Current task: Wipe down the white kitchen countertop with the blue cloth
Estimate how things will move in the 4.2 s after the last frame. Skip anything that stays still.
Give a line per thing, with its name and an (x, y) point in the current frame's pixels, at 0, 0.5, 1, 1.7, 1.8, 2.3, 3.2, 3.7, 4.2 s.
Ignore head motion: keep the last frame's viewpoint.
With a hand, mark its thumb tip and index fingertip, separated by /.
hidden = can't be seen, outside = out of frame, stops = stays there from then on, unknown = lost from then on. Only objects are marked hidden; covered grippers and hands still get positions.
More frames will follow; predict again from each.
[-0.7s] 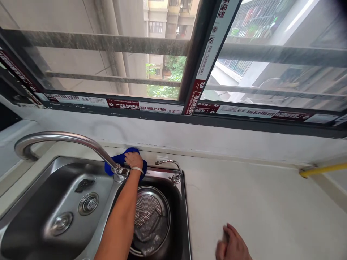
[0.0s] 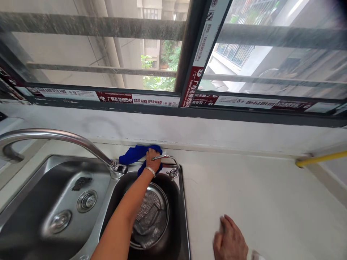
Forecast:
blue cloth: (139, 155) (151, 154) (160, 154) (139, 152) (135, 153) (130, 155) (156, 152) (172, 153) (173, 153)
left hand: (158, 155)/(157, 156) (168, 156)/(168, 156) (177, 156)/(178, 155) (156, 154)/(156, 156) (151, 154)/(151, 155) (142, 152)/(141, 153) (172, 154)/(170, 155) (187, 155)/(187, 156) (189, 156)/(187, 156)

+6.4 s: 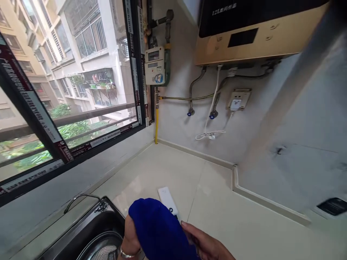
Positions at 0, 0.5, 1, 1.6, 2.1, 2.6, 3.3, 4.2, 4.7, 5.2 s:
blue cloth: (159, 231) (203, 229) (246, 209) (234, 180) (229, 171) (232, 175) (241, 177) (257, 227) (256, 223) outside
right hand: (182, 224)/(173, 234) (236, 212)/(228, 222) (274, 190)/(268, 201) (258, 180)/(257, 184) (238, 163)/(240, 165) (250, 159)/(252, 165) (277, 176)/(279, 180) (302, 237)/(302, 231) (236, 222)/(236, 208) (333, 253)/outside

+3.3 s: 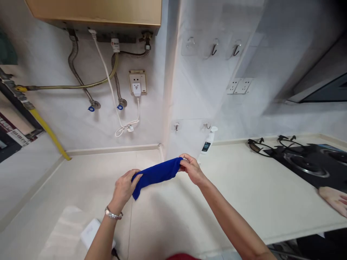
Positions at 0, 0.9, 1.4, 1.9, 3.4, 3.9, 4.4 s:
blue cloth: (157, 174) (180, 199) (180, 194) (229, 191) (152, 178) (187, 204) (174, 207)
left hand: (141, 175)/(142, 173) (164, 198)/(165, 193) (146, 201)/(146, 196) (146, 201)/(139, 191) (144, 203)/(136, 193) (151, 214)/(148, 203) (168, 226)/(168, 214)
right hand: (178, 161)/(180, 162) (200, 189)/(199, 181) (169, 204)/(167, 191) (211, 181)/(217, 178) (149, 191)/(145, 179) (197, 228)/(184, 214) (180, 231)/(169, 216)

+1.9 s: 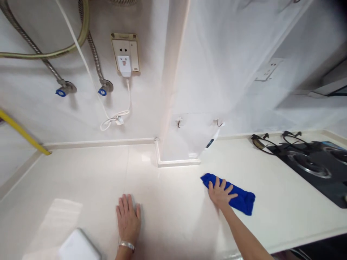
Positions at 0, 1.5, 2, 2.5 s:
blue cloth: (230, 194) (145, 178) (183, 208) (168, 214)
left hand: (137, 206)/(129, 195) (135, 209)/(125, 198) (142, 223)/(139, 209) (162, 241)/(162, 226)
right hand: (210, 182)/(216, 177) (142, 193)/(136, 179) (193, 233)/(180, 221) (174, 239)/(163, 226)

